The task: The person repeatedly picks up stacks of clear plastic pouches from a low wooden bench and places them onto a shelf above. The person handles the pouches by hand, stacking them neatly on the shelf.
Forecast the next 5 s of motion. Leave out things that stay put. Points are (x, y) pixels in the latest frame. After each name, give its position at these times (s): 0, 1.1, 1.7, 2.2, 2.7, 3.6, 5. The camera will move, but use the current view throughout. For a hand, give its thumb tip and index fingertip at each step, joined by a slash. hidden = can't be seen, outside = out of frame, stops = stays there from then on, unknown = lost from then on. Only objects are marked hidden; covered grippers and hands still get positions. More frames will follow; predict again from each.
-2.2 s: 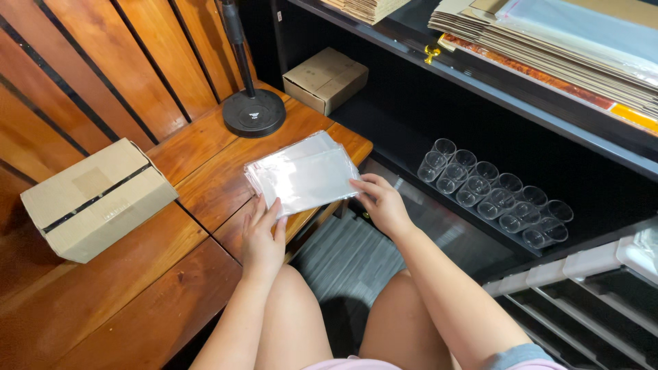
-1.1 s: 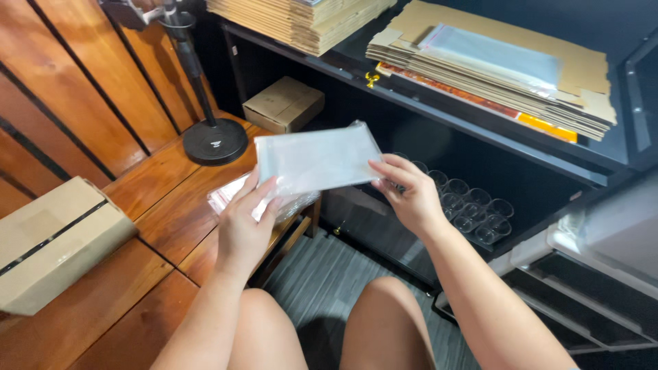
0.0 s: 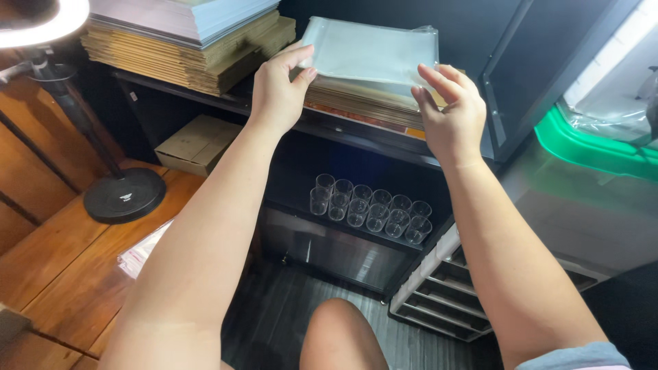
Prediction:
stack of clear plastic pouches: (370, 52) (377, 80) stops
left hand: (313, 70)/(311, 46) (331, 80)/(329, 72) (302, 106)/(305, 99) (210, 266)/(214, 262) (238, 300)/(242, 297) (254, 316)/(259, 309) (253, 318)/(259, 306)
right hand: (417, 87)/(421, 70) (418, 101)/(419, 91) (414, 97)/(418, 86) (305, 202)/(301, 196) (271, 283)/(268, 282) (256, 307)/(253, 303) (256, 305)/(255, 303)

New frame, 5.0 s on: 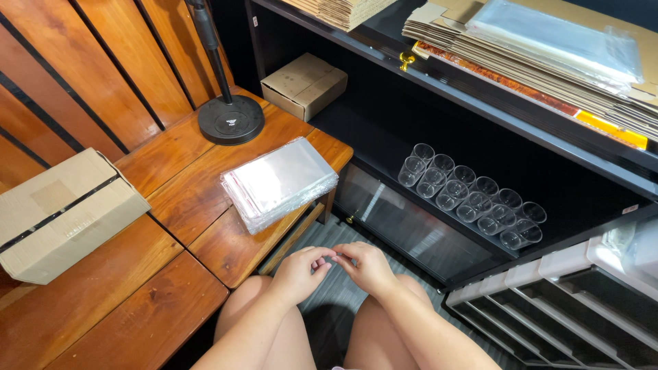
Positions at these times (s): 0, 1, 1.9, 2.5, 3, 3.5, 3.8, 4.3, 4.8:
stack of clear plastic pouches: (280, 180) (280, 180) (280, 180) (275, 184) (285, 193) (289, 199) (301, 195) (357, 135) (535, 8)
left hand: (327, 266)/(333, 256) (324, 265)/(330, 261) (267, 224)/(251, 198) (263, 231)/(251, 205) (258, 233)/(250, 211) (260, 229)/(256, 215) (264, 225)/(262, 212) (298, 169)/(298, 154) (424, 39)/(431, 17)
right hand: (332, 256)/(331, 253) (337, 252)/(334, 250) (323, 196)/(322, 166) (327, 197)/(323, 181) (328, 211)/(323, 199) (334, 216)/(332, 205) (342, 214)/(341, 203) (409, 168)/(410, 155) (587, 66)/(603, 50)

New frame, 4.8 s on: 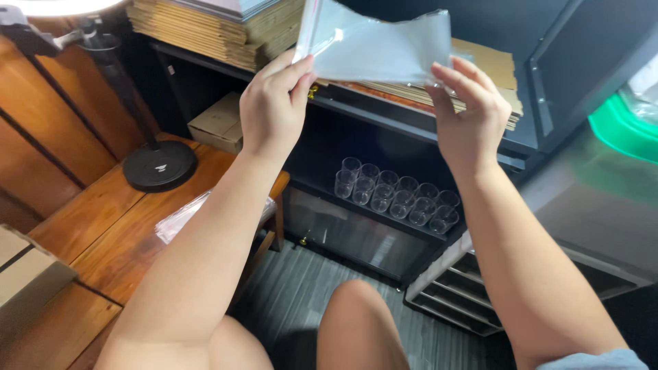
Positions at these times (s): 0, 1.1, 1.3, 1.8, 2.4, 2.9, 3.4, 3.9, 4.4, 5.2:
stack of clear plastic pouches: (375, 46) (421, 54) (420, 57) stops
left hand: (308, 75)/(310, 57) (371, 52)/(374, 45) (366, 62)/(369, 48) (363, 70)/(359, 41) (305, 214)/(300, 188) (281, 274)/(282, 260) (286, 279)/(288, 275) stops
right hand: (431, 82)/(436, 70) (461, 77)/(466, 70) (458, 88)/(465, 75) (450, 98)/(474, 69) (341, 192)/(344, 177) (294, 266)/(289, 259) (290, 276)/(290, 274) stops

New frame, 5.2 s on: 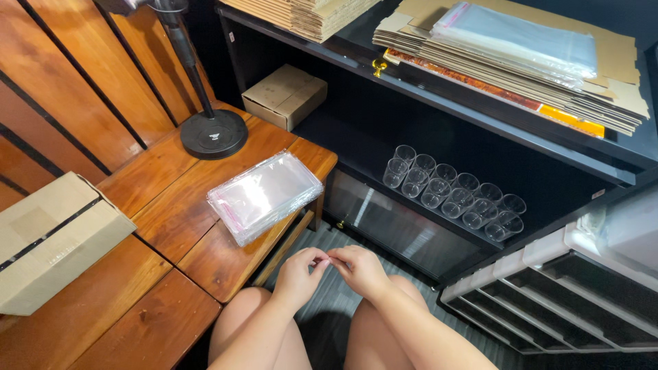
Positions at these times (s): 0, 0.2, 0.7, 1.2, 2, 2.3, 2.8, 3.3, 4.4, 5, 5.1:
stack of clear plastic pouches: (265, 194) (265, 194) (265, 194) (257, 196) (262, 214) (269, 217) (294, 172) (413, 53) (526, 21) (521, 32) (514, 39)
left hand: (326, 262)/(327, 262) (325, 263)/(327, 262) (263, 234)/(266, 232) (246, 247)/(233, 226) (238, 254)/(226, 236) (241, 253)/(230, 238) (259, 215)/(248, 197) (347, 97)/(344, 70) (456, 20)/(467, 4) (453, 26)/(459, 11) (450, 29)/(452, 6)
right hand: (328, 261)/(326, 258) (328, 261)/(326, 259) (324, 219)/(323, 215) (307, 204)/(303, 183) (309, 224)/(307, 213) (315, 227)/(316, 214) (350, 196)/(353, 181) (475, 99)/(487, 79) (581, 54)/(585, 38) (575, 72)/(581, 55) (572, 74)/(586, 52)

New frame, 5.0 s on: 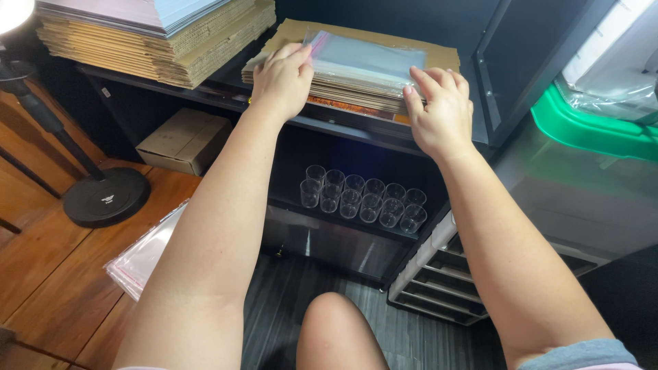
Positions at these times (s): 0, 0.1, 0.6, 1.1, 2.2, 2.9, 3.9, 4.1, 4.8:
left hand: (306, 60)/(311, 45) (304, 63)/(304, 42) (260, 111)/(249, 93) (238, 267)/(238, 253) (245, 308)/(247, 303) (248, 309)/(246, 302) (246, 310)/(246, 305) (248, 310)/(248, 304) (168, 296)/(156, 293)
right hand: (408, 87)/(412, 71) (406, 88)/(414, 68) (365, 117)/(374, 92) (266, 239)/(261, 230) (248, 304)/(243, 301) (245, 302)/(244, 300) (248, 303)/(241, 301) (249, 300)/(242, 301) (233, 250)/(225, 239)

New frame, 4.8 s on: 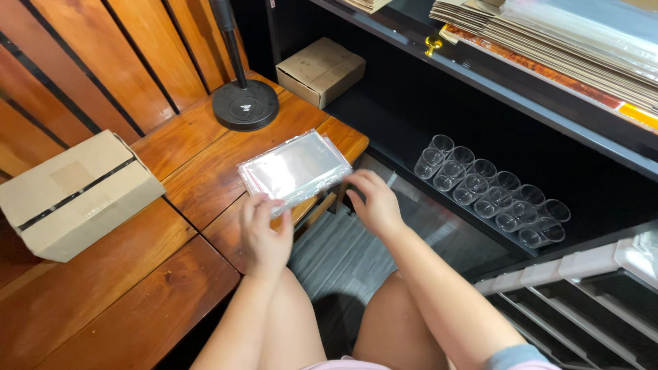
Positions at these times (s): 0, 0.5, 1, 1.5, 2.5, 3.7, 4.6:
stack of clear plastic pouches: (294, 170) (288, 172) (293, 179) (301, 188) (453, 46) outside (630, 10)
left hand: (288, 212)/(281, 206) (277, 217)/(264, 192) (274, 221)/(261, 197) (272, 221)/(265, 204) (378, 87)/(367, 60) outside (535, 20)/outside
right hand: (348, 192)/(344, 179) (333, 183)/(329, 163) (338, 192)/(334, 180) (341, 203)/(337, 191) (518, 99)/(526, 82) outside (655, 70)/outside

